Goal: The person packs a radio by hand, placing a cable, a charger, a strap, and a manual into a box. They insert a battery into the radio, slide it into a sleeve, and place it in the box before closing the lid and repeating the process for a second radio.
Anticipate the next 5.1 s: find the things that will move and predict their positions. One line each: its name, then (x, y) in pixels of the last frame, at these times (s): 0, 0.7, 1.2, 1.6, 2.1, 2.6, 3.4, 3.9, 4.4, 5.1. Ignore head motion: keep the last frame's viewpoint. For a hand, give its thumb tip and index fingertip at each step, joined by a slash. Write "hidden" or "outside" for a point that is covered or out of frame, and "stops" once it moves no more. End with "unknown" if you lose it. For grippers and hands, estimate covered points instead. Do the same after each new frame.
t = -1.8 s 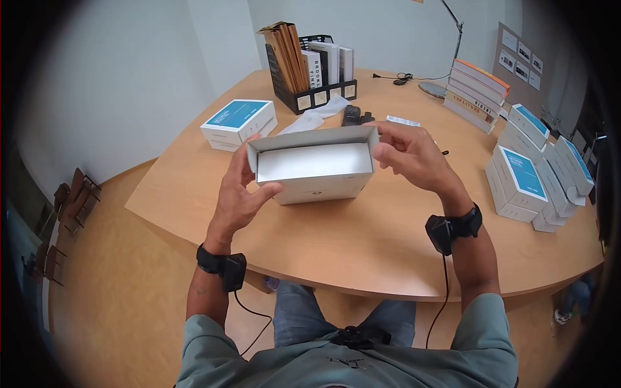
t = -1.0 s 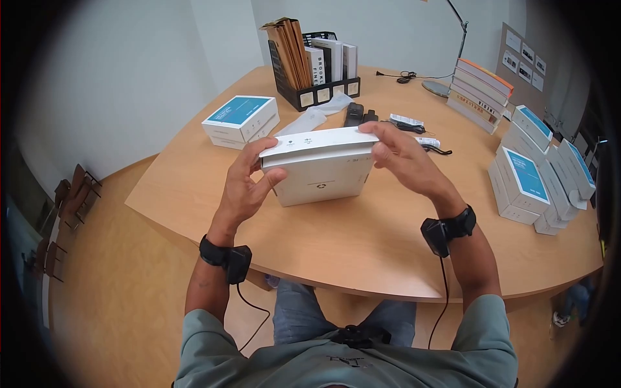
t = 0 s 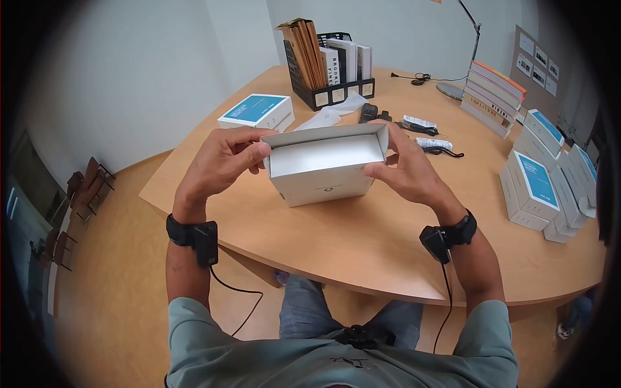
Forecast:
white box with blue lid: (326, 167) (326, 165) (323, 167) (336, 185) (385, 209) (486, 176) (542, 173) stops
white box with blue lid: (255, 113) (255, 113) (255, 113) (255, 113) (255, 113) (255, 113) (255, 113) (255, 113) (255, 113) (288, 123)
left hand: (271, 145)/(276, 138) (268, 128)/(272, 137) (271, 169)/(277, 156) (293, 213)/(298, 174) (352, 253)/(359, 211) (463, 216)/(470, 168) (536, 196)/(537, 166) (528, 195)/(532, 162) (296, 128)/(287, 101) (268, 156)/(269, 130)
right hand: (366, 167)/(373, 129) (366, 166)/(372, 129) (369, 163)/(364, 135) (377, 177)/(376, 161) (427, 241)/(430, 212) (516, 216)/(522, 189) (561, 200)/(564, 188) (563, 202)/(568, 193) (439, 149)/(434, 154) (381, 166)/(380, 150)

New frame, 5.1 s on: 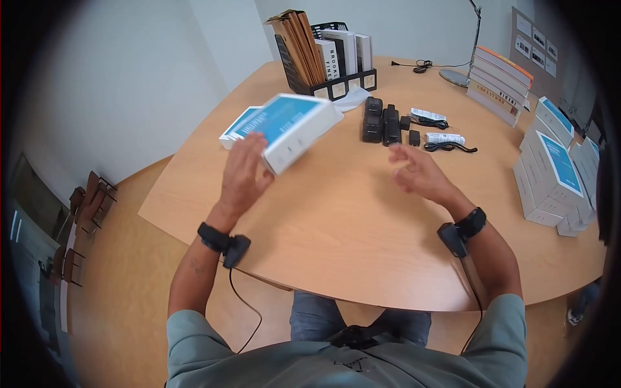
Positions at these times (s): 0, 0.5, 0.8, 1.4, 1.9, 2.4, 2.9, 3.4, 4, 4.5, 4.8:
white box with blue lid: (286, 128) (335, 179) (331, 184) (311, 214) (313, 211) (307, 207) (296, 203) (290, 197) stops
left hand: (267, 169)/(265, 141) (317, 222)/(325, 189) (306, 227)/(314, 200) (262, 194)/(262, 177) (267, 208)/(268, 188) (251, 177)/(257, 169) (204, 116)/(216, 121) (222, 136)/(228, 134) (233, 154)/(245, 150) (229, 160)/(243, 160) (235, 158)/(247, 161)
right hand: (395, 173)/(392, 153) (376, 202)/(364, 176) (375, 211)/(366, 202) (349, 162)/(352, 135) (381, 234)/(384, 219) (349, 230)/(337, 218) (337, 225)/(323, 217) (326, 219)/(314, 211) (318, 211)/(311, 202) (445, 146)/(440, 128) (448, 155)/(447, 144)

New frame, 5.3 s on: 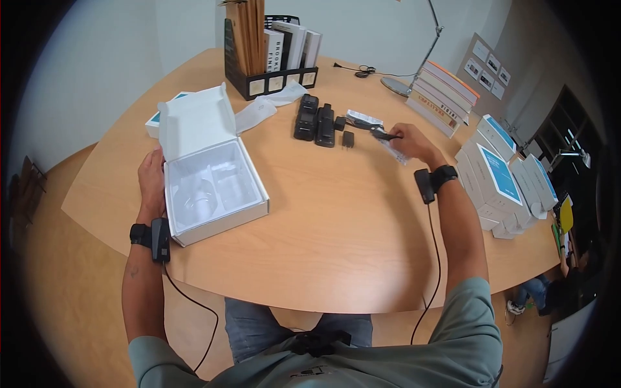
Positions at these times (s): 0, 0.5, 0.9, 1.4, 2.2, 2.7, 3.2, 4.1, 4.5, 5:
black strap and bagged cable bundle: (389, 141) (227, 122) (196, 161) (197, 175) (201, 170) (211, 164) (212, 165) (219, 163) (220, 161) (213, 166)
left hand: (161, 147)/(171, 154) (169, 158)/(171, 147) (166, 157)/(168, 146) (168, 158)/(169, 145) (168, 158)/(169, 146) (190, 175)/(184, 165) (191, 179)/(193, 170) (197, 175)/(205, 169) (199, 172)/(207, 160) (143, 149)/(148, 146)
right hand: (393, 143)/(392, 138) (237, 126)/(236, 117) (205, 160)/(205, 149) (201, 165)/(204, 162) (221, 142)/(218, 144) (231, 143)/(229, 143) (221, 153)/(223, 155) (234, 152)/(231, 156) (252, 138)/(247, 135) (346, 149)/(347, 145)

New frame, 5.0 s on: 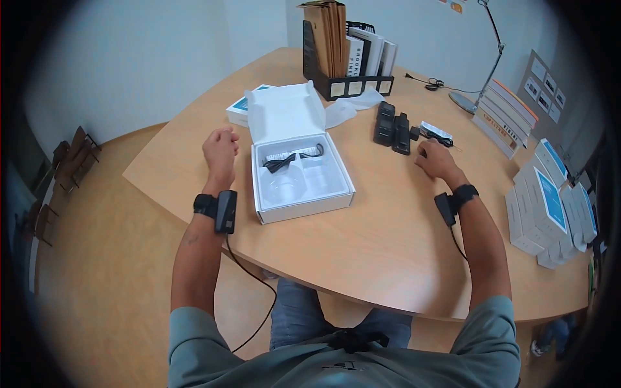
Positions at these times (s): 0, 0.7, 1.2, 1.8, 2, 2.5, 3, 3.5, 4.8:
small black charger plug: (421, 152) (283, 194) (276, 201) (278, 197) (279, 197) (282, 191) stops
black radio battery: (401, 142) (401, 142) (401, 142) (401, 142) (401, 142) (401, 142) (410, 151) (423, 157) (404, 154)
black handheld radio: (383, 133) (383, 133) (383, 133) (383, 133) (383, 133) (383, 133) (383, 133) (390, 121) (395, 149)
left hand: (228, 130)/(233, 129) (256, 136)/(255, 140) (257, 140)/(256, 139) (256, 141)/(255, 140) (256, 140)/(257, 139) (252, 137)/(253, 134) (357, 93)/(350, 85) (399, 133)/(387, 119) (384, 130)/(403, 137)
right hand: (420, 158)/(421, 155) (279, 182)/(278, 177) (271, 197)/(278, 196) (288, 197)/(287, 198) (295, 193)/(293, 192) (409, 130)/(414, 140) (411, 143)/(418, 145) (419, 165)/(430, 156) (409, 155)/(412, 142)

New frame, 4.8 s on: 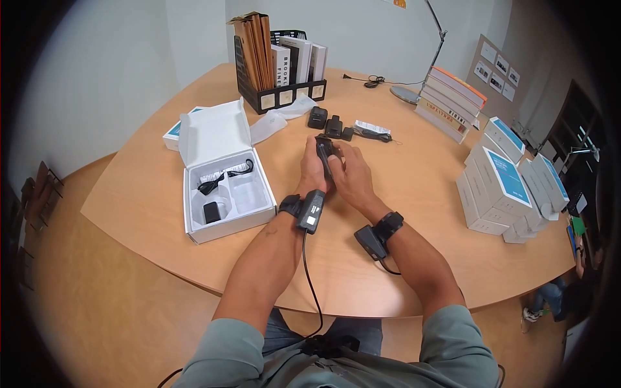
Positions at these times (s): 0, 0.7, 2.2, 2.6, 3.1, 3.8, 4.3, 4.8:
black radio battery: (328, 158) (337, 157) (346, 164) (346, 162) (342, 162) hidden hidden hidden
black handheld radio: (322, 153) (334, 154) (343, 161) (343, 159) (340, 159) (348, 152) (368, 163) (369, 162)
translucent white sleeve: (267, 126) (267, 126) (267, 126) (267, 126) (267, 126) (267, 126) (260, 130) (280, 131)
left hand: (308, 137)/(329, 141) (332, 137)/(345, 139) (336, 143)/(357, 146) (333, 143)/(357, 146) (325, 141)/(350, 143) (335, 131)/(352, 135) (297, 130)/(291, 129) (286, 139)/(282, 134)
right hand: (333, 159)/(336, 145) (342, 149)/(345, 135) (354, 146)/(350, 140) (355, 147)/(351, 135) (350, 155)/(345, 140) (351, 141)/(355, 132) (378, 138)/(370, 144) (381, 135)/(369, 143)

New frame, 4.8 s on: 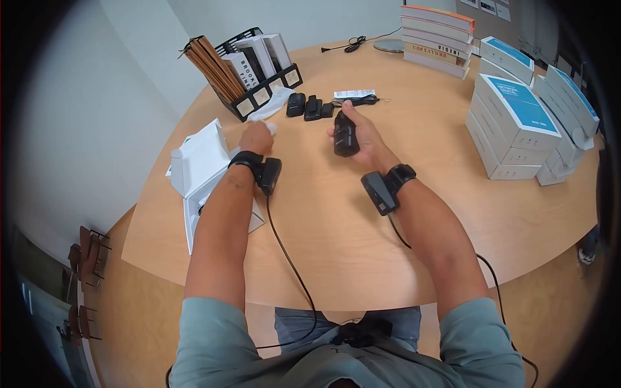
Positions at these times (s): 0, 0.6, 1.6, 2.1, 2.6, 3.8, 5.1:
black handheld radio: (345, 135) (353, 134) (350, 127) (338, 97) (333, 108) (357, 142) (364, 140)
translucent white sleeve: (260, 133) (303, 156) (298, 169) (314, 182) (310, 189) (300, 201) (305, 180)
left hand: (266, 139)/(262, 134) (308, 128)/(320, 125) (324, 138)/(320, 132) (341, 154)/(343, 141) (336, 148)/(340, 143) (342, 165)/(348, 151) (325, 143)/(312, 117)
right hand: (346, 102)/(338, 115) (348, 104)/(329, 108) (331, 94)/(324, 103) (341, 65)/(340, 72) (324, 83)/(335, 84) (333, 133)/(322, 126) (338, 121)/(328, 123)

